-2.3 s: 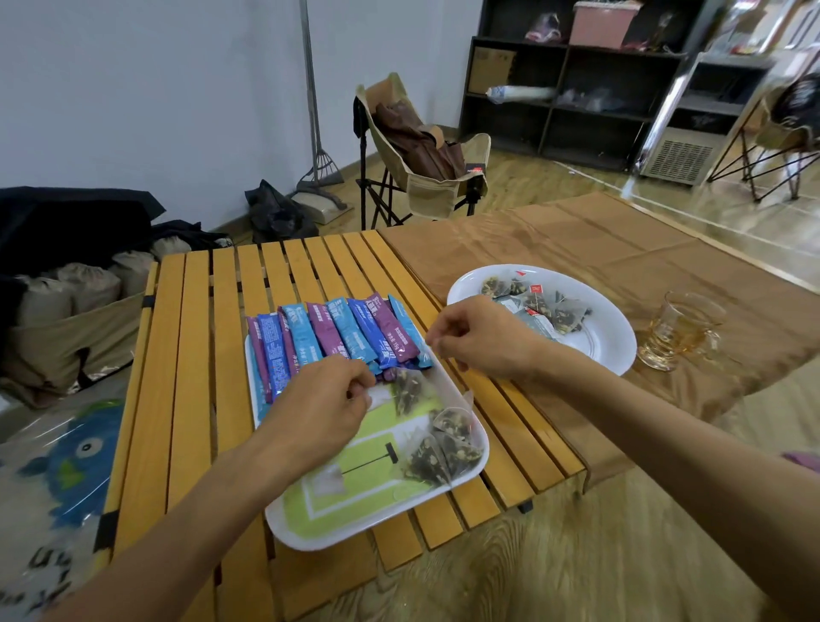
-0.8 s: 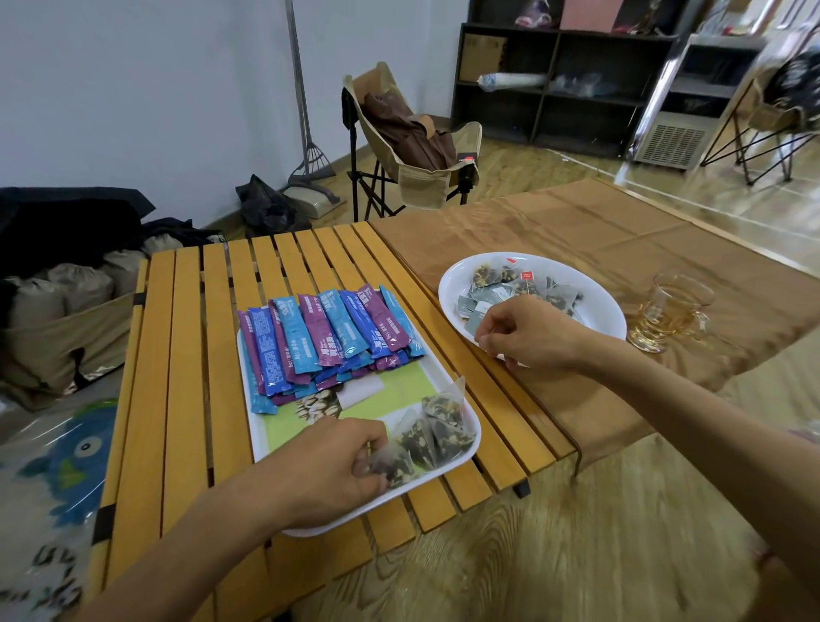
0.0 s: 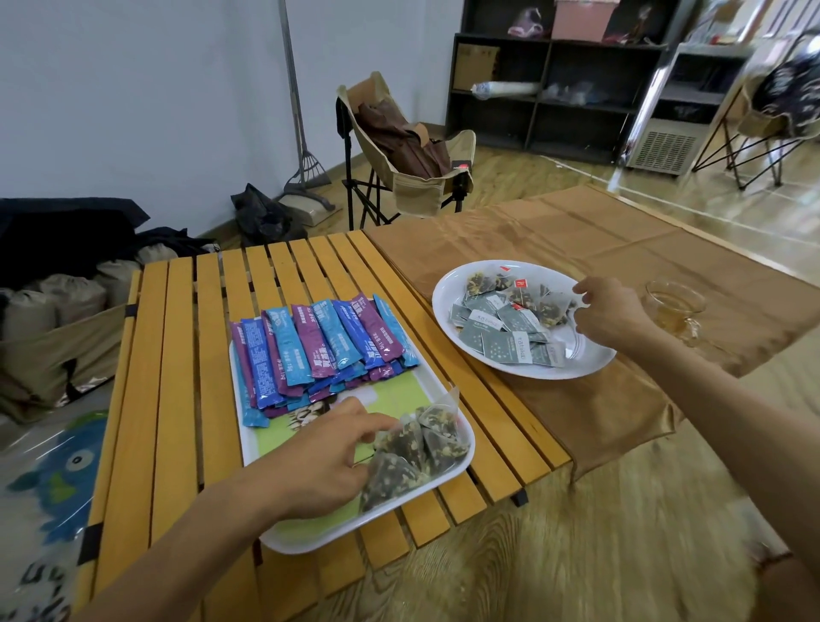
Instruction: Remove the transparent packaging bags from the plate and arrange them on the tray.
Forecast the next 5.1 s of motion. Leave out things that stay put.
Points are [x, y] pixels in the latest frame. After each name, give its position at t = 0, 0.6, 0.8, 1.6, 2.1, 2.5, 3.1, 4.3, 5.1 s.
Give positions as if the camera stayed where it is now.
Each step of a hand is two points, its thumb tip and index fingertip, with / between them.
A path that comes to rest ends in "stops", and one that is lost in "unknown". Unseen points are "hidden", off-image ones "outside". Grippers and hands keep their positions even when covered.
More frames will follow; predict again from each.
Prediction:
transparent pyramid tea bag: [551, 312] [551, 310] [521, 314] [354, 410] [356, 408] [354, 412] [348, 425] [365, 479] [358, 480]
left hand: [378, 452]/[408, 408] [395, 449]/[420, 405] [375, 445]/[407, 407] [352, 417]/[332, 414] [344, 408]/[335, 425] [351, 418]/[333, 437] [363, 436]/[347, 419] [361, 454]/[362, 453] [338, 438]/[355, 424]
right hand: [588, 313]/[578, 291] [576, 294]/[559, 296] [536, 294]/[527, 298] [364, 361]/[363, 375] [378, 405]/[377, 412] [377, 398]/[378, 408] [412, 384]/[413, 389] [570, 309]/[559, 304] [561, 307]/[553, 286]

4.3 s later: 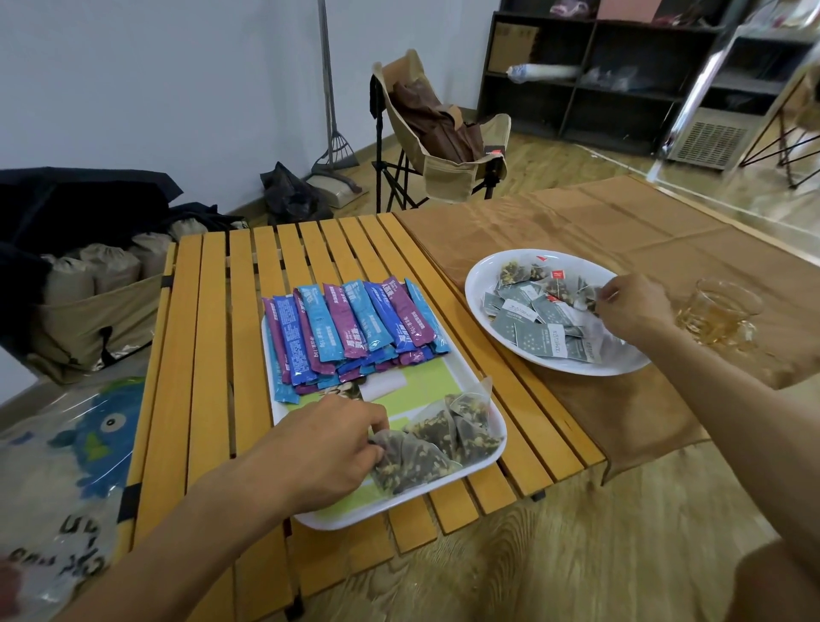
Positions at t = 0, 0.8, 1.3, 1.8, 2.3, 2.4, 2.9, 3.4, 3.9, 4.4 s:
transparent pyramid tea bag with red tag: [592, 299] [583, 291] [551, 277] [336, 396] [331, 409] [329, 414] [337, 426] [332, 469] [342, 475] [351, 478]
left hand: [392, 437]/[392, 436] [369, 420]/[385, 407] [372, 398]/[383, 390] [347, 401]/[318, 390] [329, 411]/[320, 406] [333, 412]/[329, 398] [343, 423]/[323, 422] [333, 452]/[313, 462] [348, 466]/[323, 467] [365, 477]/[334, 477]
right hand: [610, 304]/[597, 299] [600, 301]/[592, 279] [553, 266]/[558, 273] [335, 369]/[356, 378] [359, 392]/[340, 389] [351, 403]/[341, 400] [360, 389]/[343, 391] [404, 405]/[389, 396] [394, 370]/[388, 375] [412, 394]/[407, 389]

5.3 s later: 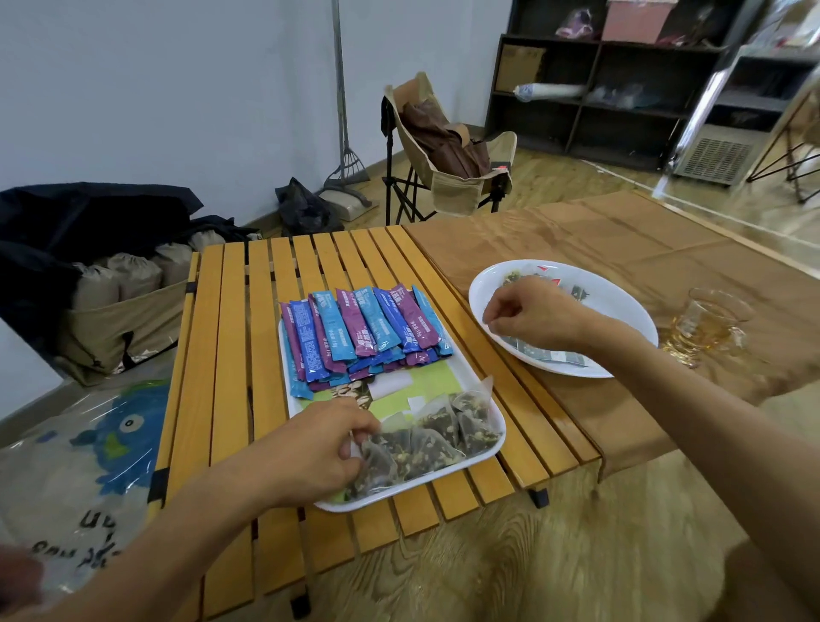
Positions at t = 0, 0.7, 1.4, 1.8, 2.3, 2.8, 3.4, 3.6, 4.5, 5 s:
transparent pyramid tea bag with red tag: hidden [572, 296] [484, 289] [346, 408] [331, 431] [327, 454] [335, 463] [340, 470] stops
transparent pyramid tea bag: [546, 297] [546, 297] [546, 297] [546, 297] [546, 297] [546, 297] [546, 297] [546, 297] [558, 292] [534, 267]
left hand: [368, 445]/[389, 422] [381, 378]/[398, 372] [372, 370]/[390, 369] [313, 379]/[328, 372] [324, 440]/[317, 429] [324, 459]/[317, 445] [336, 463]/[335, 453] [337, 461]/[343, 444] [363, 376]/[378, 379] [409, 374]/[422, 373]
right hand: [494, 324]/[486, 325] [585, 291]/[577, 282] [501, 268]/[503, 286] [346, 384]/[360, 397] [344, 417]/[340, 417] [342, 427]/[332, 442] [349, 435]/[347, 453] [357, 424]/[352, 436] [563, 297]/[558, 293] [529, 270]/[531, 266]

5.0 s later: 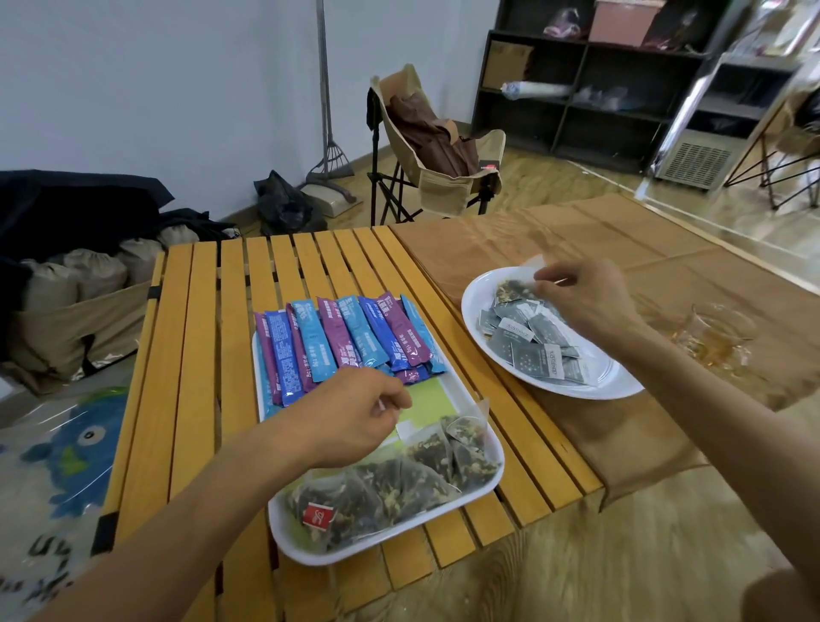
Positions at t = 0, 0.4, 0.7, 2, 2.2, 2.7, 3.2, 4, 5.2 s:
transparent pyramid tea bag: [536, 281] [425, 399] [438, 404] [456, 413] stops
transparent pyramid tea bag: [510, 294] [510, 294] [510, 294] [510, 294] [510, 294] [506, 292] [461, 273] [406, 391] [420, 406]
left hand: [399, 398]/[413, 396] [400, 397]/[406, 391] [403, 397]/[419, 390] [409, 402]/[440, 410] [414, 403]/[440, 416] [398, 395]/[424, 415] [394, 386]/[406, 392] [387, 401]/[383, 412] [421, 415]/[417, 401]
right hand: [529, 282]/[531, 278] [441, 389]/[432, 392] [452, 382]/[439, 387] [510, 330]/[492, 334] [551, 307]/[535, 311] [521, 293]/[507, 273] [483, 260]/[467, 258] [415, 366]/[403, 375] [560, 304]/[559, 278]

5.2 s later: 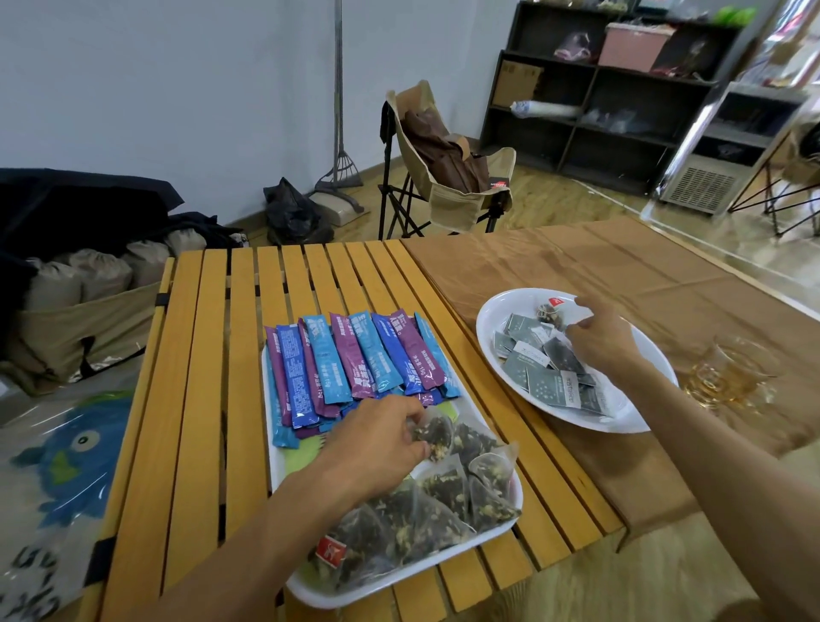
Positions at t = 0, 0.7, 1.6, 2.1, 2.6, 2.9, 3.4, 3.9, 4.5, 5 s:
white and green rectangular tray: [387, 457] [387, 457] [387, 457] [387, 457] [387, 457] [387, 457] [387, 457] [387, 457] [386, 455] [362, 431]
transparent pyramid tea bag: [434, 433] [435, 432] [441, 449] stops
transparent pyramid tea bag with red tag: [555, 314] [545, 311] [421, 359] [467, 373] [460, 405] [461, 403] [454, 408] [455, 406] [397, 368] [397, 368]
left hand: [434, 443]/[431, 427] [428, 439]/[429, 420] [430, 368]/[425, 360] [408, 386]/[419, 356] [407, 409]/[428, 401] [409, 405]/[443, 398] [414, 419]/[439, 402] [413, 410]/[433, 394] [325, 444]/[340, 464] [288, 483]/[311, 499]
right hand: [577, 329]/[575, 303] [567, 307]/[550, 302] [447, 340]/[437, 328] [478, 363]/[479, 362] [459, 392]/[449, 382] [460, 392]/[452, 380] [451, 394]/[443, 389] [466, 394]/[463, 392] [509, 450]/[508, 467] [483, 413]/[480, 415]

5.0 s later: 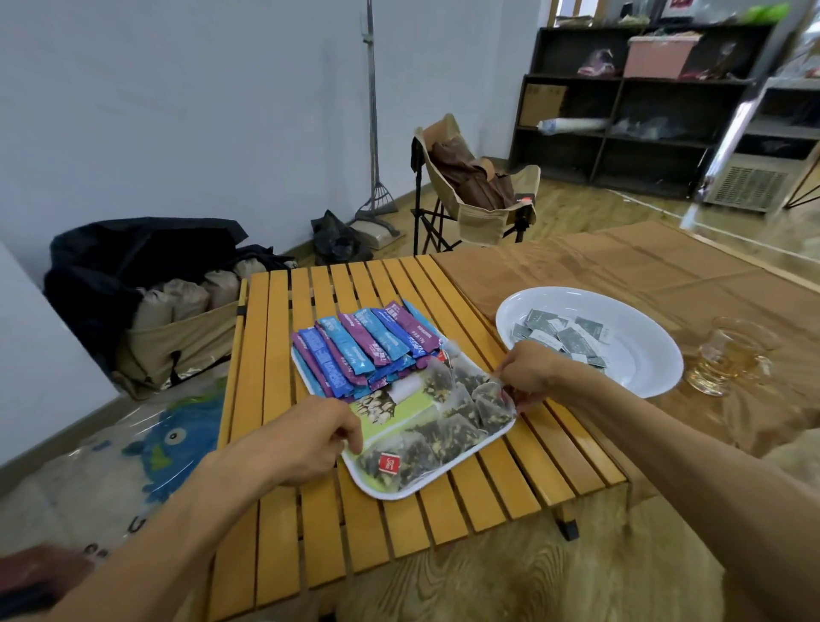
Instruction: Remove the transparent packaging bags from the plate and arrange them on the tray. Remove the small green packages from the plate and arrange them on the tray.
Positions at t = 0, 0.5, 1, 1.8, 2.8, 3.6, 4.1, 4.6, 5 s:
small green packet with white label: [589, 368] [589, 368] [589, 368] [576, 362] [446, 387] [436, 390] [430, 393] [430, 393] hidden
small green packet with white label: hidden hidden hidden hidden hidden [564, 353] [481, 332] [445, 342] [451, 394]
left hand: [344, 433]/[362, 447] [444, 456]/[450, 452] [474, 454]/[493, 441] [485, 446]/[481, 448] [445, 358]/[448, 357] [436, 396]/[444, 391] [455, 340]/[458, 344] [424, 318]/[441, 321] [451, 355]/[459, 344]
right hand: [500, 387]/[498, 391] [505, 387]/[508, 398] [505, 379]/[502, 387] [566, 365]/[575, 359] [562, 334]/[554, 337] [552, 352]/[561, 353] [493, 326]/[502, 327] [490, 328]/[492, 333] [533, 330]/[531, 338]

